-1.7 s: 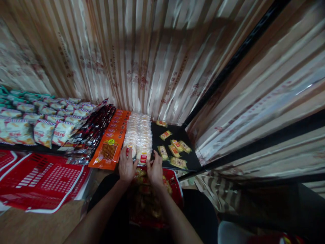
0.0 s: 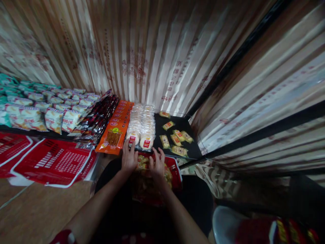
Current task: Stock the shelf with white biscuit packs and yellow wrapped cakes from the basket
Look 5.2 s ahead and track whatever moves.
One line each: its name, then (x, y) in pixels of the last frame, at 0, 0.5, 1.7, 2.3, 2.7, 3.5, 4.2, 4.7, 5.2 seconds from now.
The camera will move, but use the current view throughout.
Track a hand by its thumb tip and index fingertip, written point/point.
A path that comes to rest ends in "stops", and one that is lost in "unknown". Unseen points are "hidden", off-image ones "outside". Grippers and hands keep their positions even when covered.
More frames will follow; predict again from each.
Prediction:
left hand: (136, 152)/(135, 142) (134, 156)/(134, 147) (146, 141)/(138, 129) (145, 140)/(138, 131) (145, 141)/(144, 132) (148, 141)/(145, 131) stops
right hand: (153, 157)/(153, 149) (175, 177)/(173, 170) (168, 147)/(167, 143) (150, 129)/(152, 122) (158, 126)/(158, 122) (160, 109)/(154, 110) (158, 104)/(151, 106) (159, 111)/(151, 111) (159, 118)/(153, 116)

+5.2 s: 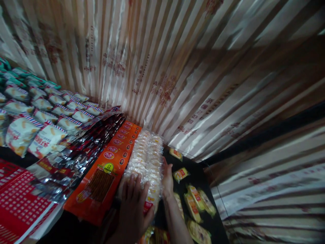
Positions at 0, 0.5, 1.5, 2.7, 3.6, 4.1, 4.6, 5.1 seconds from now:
left hand: (154, 206)/(149, 184) (153, 205)/(148, 183) (148, 219)/(148, 199) (136, 206)/(135, 199) (135, 210)/(136, 203) (138, 225)/(141, 215) (135, 214)/(137, 203) (133, 228)/(140, 213)
right hand: (172, 165)/(163, 156) (174, 170)/(166, 161) (171, 241)/(173, 218) (148, 208)/(159, 190) (148, 206)/(159, 188) (150, 236)/(150, 213) (151, 227)/(150, 207) (149, 226)/(150, 205)

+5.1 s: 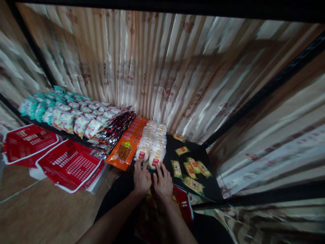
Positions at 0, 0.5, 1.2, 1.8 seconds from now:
left hand: (146, 171)/(149, 164) (133, 160)/(136, 154) (132, 156)/(131, 148) (132, 156)/(131, 148)

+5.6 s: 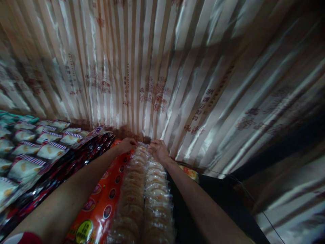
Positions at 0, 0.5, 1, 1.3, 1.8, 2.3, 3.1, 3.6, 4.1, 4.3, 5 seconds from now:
left hand: (136, 147)/(137, 148) (135, 146)/(138, 146) (134, 147)/(135, 147) (134, 152)/(135, 154) (134, 149)/(136, 149) (134, 149)/(135, 148) (134, 156)/(132, 157) (132, 157)/(133, 156) (131, 156)/(130, 156) (132, 160)/(130, 160) (131, 160)/(131, 159)
right hand: (148, 150)/(148, 152) (148, 150)/(147, 152) (146, 156)/(144, 157) (146, 154)/(145, 156) (146, 156)/(145, 157) (145, 160)/(145, 161) (147, 154)/(146, 156) (144, 164)/(144, 165) (145, 162)/(145, 164) (146, 161)/(146, 162) (143, 166)/(143, 168)

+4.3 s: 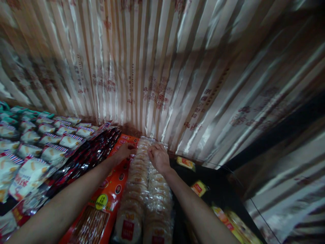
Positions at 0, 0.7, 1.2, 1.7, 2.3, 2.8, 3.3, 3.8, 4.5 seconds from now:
left hand: (138, 151)/(136, 151) (137, 150)/(136, 150) (137, 148)/(135, 151) (135, 155)/(136, 155) (135, 152)/(134, 156) (136, 158)/(134, 158) (135, 158)/(134, 159) (134, 163)/(133, 163) (133, 163)/(134, 163)
right hand: (150, 151)/(149, 152) (147, 155)/(147, 157) (148, 156)/(148, 158) (151, 154)/(150, 156) (147, 162)/(146, 164) (148, 160)/(148, 161) (148, 168)/(147, 169) (148, 164)/(148, 167) (144, 174)/(145, 174)

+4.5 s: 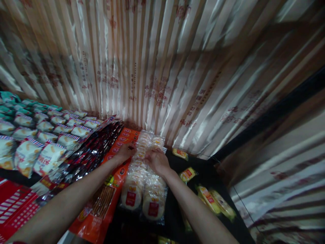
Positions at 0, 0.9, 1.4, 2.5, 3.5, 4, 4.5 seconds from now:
left hand: (136, 151)/(136, 151) (137, 152)/(134, 151) (133, 152)/(133, 153) (134, 157)/(133, 158) (133, 164)/(131, 166) stops
right hand: (145, 160)/(146, 160) (148, 156)/(148, 158) (144, 163)/(145, 165) (145, 165)/(145, 164) (145, 166)/(145, 167) (140, 176)/(141, 176) (144, 172)/(143, 171)

